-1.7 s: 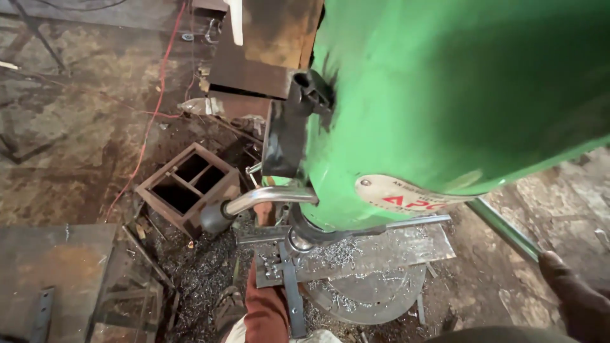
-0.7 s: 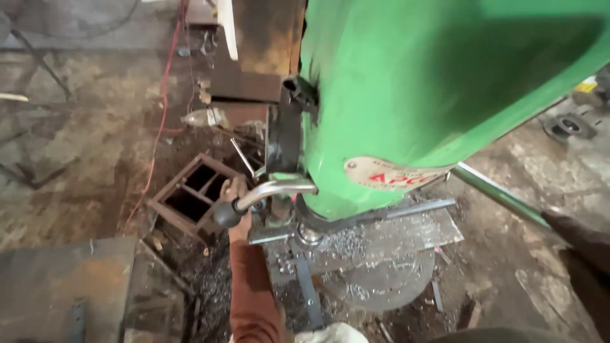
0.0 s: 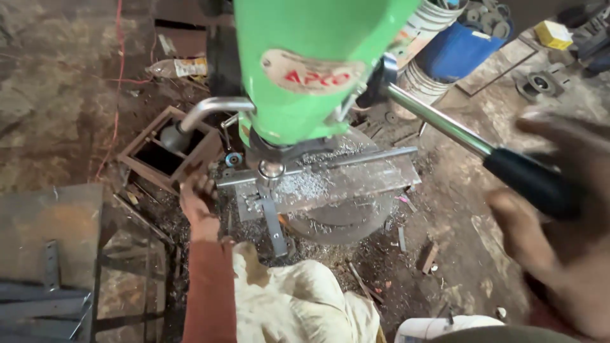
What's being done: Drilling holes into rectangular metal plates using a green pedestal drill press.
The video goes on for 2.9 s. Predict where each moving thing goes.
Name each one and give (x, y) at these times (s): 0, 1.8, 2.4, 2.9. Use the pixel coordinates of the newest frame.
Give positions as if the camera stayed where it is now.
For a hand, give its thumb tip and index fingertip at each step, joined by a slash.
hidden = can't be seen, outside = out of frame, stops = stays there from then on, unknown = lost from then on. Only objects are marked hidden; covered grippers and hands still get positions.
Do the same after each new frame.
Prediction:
steel feed lever with black grip: (481, 150) (484, 153) (407, 186) (406, 184)
left hand: (191, 182)/(199, 179) (277, 228)/(287, 232) stops
right hand: (485, 192)/(539, 130) outside/(581, 221) (441, 274)/(425, 262) (442, 272)/(423, 261)

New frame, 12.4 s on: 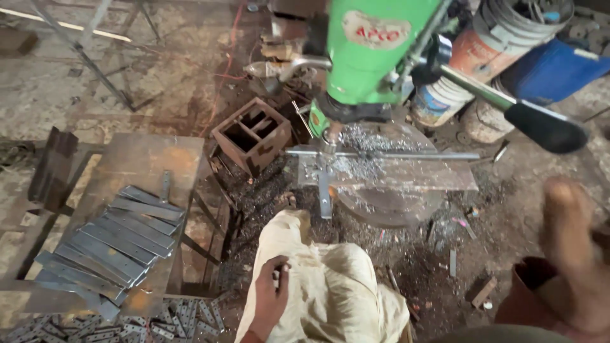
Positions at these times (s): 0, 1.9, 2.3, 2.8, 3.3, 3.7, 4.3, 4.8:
steel feed lever with black grip: (505, 103) (480, 88) (474, 98) (446, 128) (476, 99) (439, 131) (428, 133) (432, 128)
rectangular grey metal plate: (324, 191) (324, 191) (324, 191) (321, 184) (322, 182) stops
left hand: (285, 267)/(285, 259) (241, 16)/(238, 12) (307, 191)/(311, 193) (323, 195)/(329, 199) (323, 195)/(329, 198) (323, 193)/(328, 196) stops
right hand: (547, 160)/(586, 127) (496, 93)/(506, 94) (497, 98)/(504, 84) (457, 154)/(464, 158) (487, 109)/(497, 104) (441, 158)/(454, 162) (422, 156)/(431, 164) (428, 154)/(435, 162)

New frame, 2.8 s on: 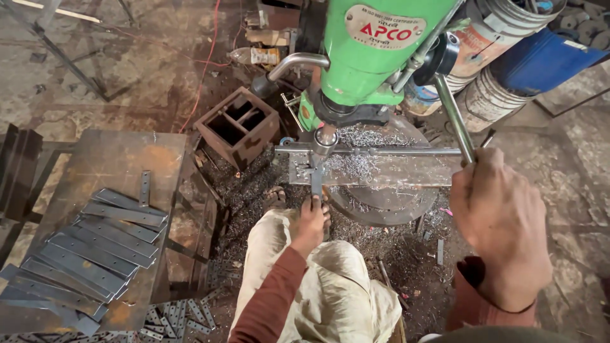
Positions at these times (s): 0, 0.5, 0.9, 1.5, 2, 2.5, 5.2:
steel feed lever with black grip: (461, 136) (499, 105) (452, 137) (438, 138) (442, 133) (436, 133) hidden
rectangular grey metal plate: (316, 184) (317, 181) (314, 179) (313, 177) (314, 177) (312, 174) (193, 295)
left hand: (318, 195)/(325, 199) (318, 195)/(325, 197) (319, 193)/(324, 195) (317, 191)/(321, 195) (317, 189)/(322, 192) (316, 188)/(320, 190) (194, 327)/(194, 311)
right hand: (474, 165)/(481, 169) (512, 118)/(522, 110) (453, 167)/(467, 172) (430, 163)/(440, 172) (438, 161)/(445, 169) (431, 161)/(437, 164) unknown

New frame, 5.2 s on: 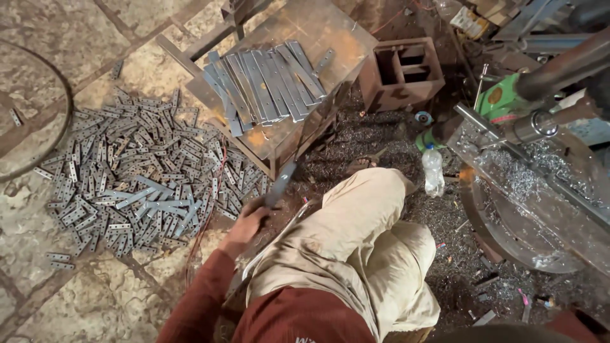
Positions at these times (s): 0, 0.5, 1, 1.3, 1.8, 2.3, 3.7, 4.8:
rectangular grey metal plate: hidden hidden hidden (231, 89) (226, 83) (436, 206) (442, 180) (445, 177)
left hand: (264, 208)/(269, 197) (185, 173)/(184, 170) (265, 124)/(255, 108) (226, 115)/(213, 100) (228, 126)/(232, 128) (410, 220)/(411, 219) (435, 197)/(436, 201) (437, 195)/(436, 199)

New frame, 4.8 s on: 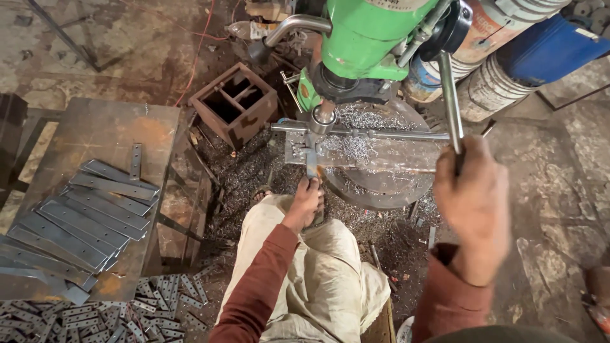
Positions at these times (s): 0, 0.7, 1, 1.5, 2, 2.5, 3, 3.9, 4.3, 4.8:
steel feed lever with black grip: (453, 114) (443, 117) (444, 118) (464, 109) (445, 114) (439, 115) (476, 93) (475, 107) (469, 110) (469, 114)
rectangular grey metal plate: (312, 162) (311, 162) (312, 161) (311, 159) (311, 160) (310, 161) (311, 173) (332, 193) (326, 195) (315, 202)
left hand: (317, 180)/(320, 183) (317, 180)/(319, 184) (317, 180)/(320, 183) (316, 178)/(318, 182) (317, 177)/(318, 181) (315, 178)/(317, 182) (315, 192)/(316, 194) (319, 220)/(318, 224) (318, 226)/(315, 222) (311, 232)/(307, 220)
right hand: (454, 156)/(459, 156) (436, 151)/(443, 154) (436, 151)/(442, 153) (466, 137)/(473, 137) (442, 149)/(445, 152) (431, 149)/(438, 148) (487, 116)/(491, 113) (480, 137)/(492, 132) (477, 142)/(485, 134) (473, 146)/(482, 141)

